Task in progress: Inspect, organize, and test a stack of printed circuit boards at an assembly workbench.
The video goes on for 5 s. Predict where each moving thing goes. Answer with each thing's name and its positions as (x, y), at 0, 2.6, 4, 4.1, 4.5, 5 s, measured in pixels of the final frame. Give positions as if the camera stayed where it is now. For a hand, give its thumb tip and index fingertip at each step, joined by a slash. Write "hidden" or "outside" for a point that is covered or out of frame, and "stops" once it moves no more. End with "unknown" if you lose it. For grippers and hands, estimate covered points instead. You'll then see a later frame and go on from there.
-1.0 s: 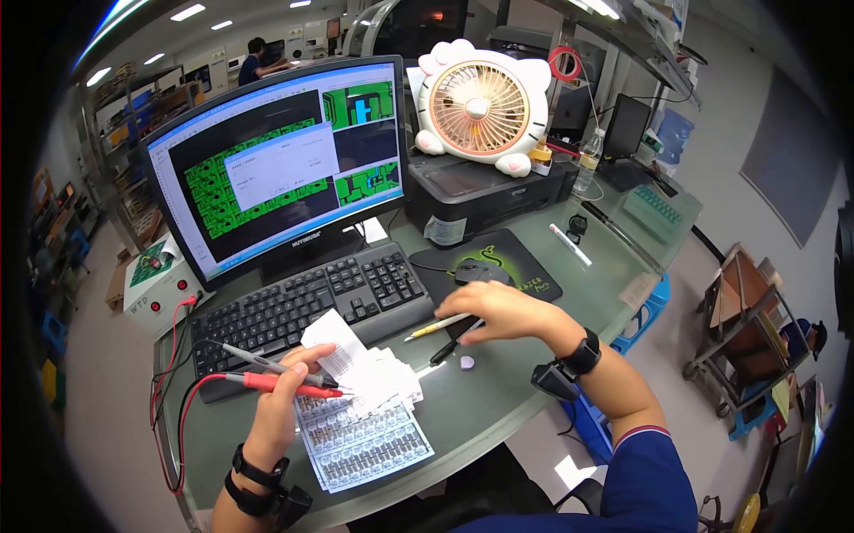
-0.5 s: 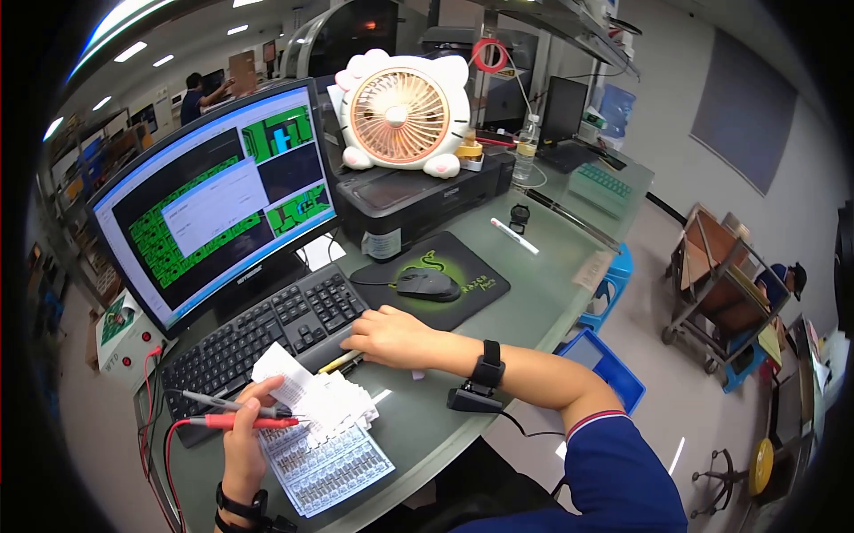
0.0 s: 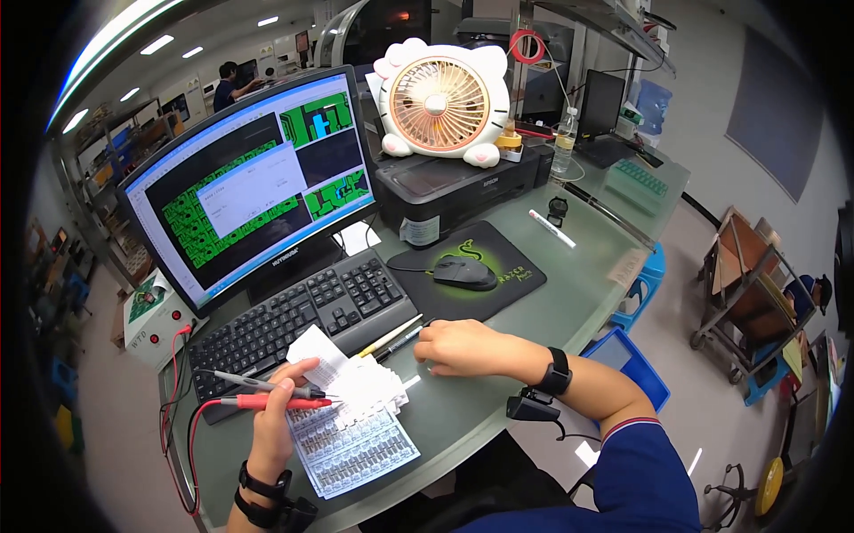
red and gray test probes: (267, 394) hidden (285, 394) stops
black computer mouse: (463, 273) (446, 268) (450, 275) stops
right hand: (437, 366)/(429, 358) (432, 297)/(423, 259) (453, 286)/(444, 267) stops

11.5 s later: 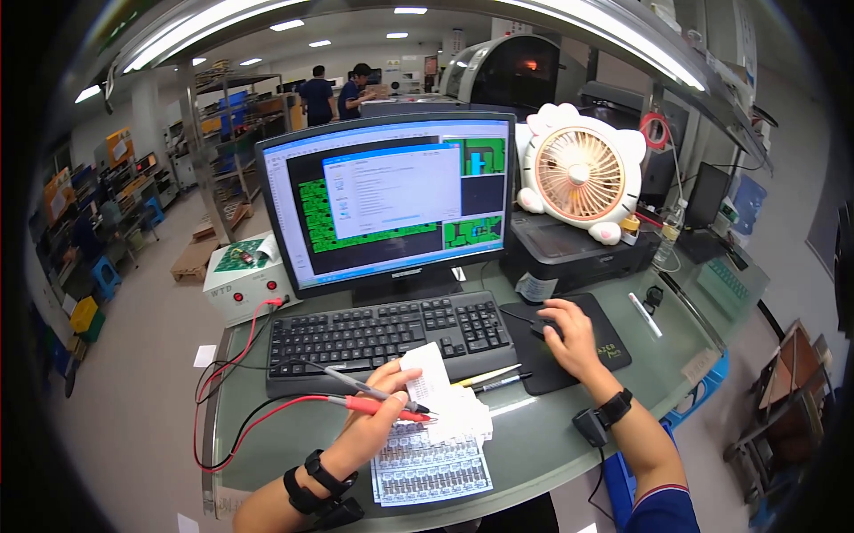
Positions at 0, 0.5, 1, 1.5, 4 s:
black computer mouse: (550, 328) (566, 334) (566, 334) (566, 334) (546, 325)
left hand: (399, 397)/(419, 375) (397, 400)/(418, 378) (398, 397)/(417, 375) (402, 398)/(419, 375) (355, 378)/(368, 364)
right hand: (547, 332)/(543, 316) (510, 341)/(487, 334) (511, 333)/(492, 325) (517, 327)/(501, 310) (521, 349)/(526, 308)

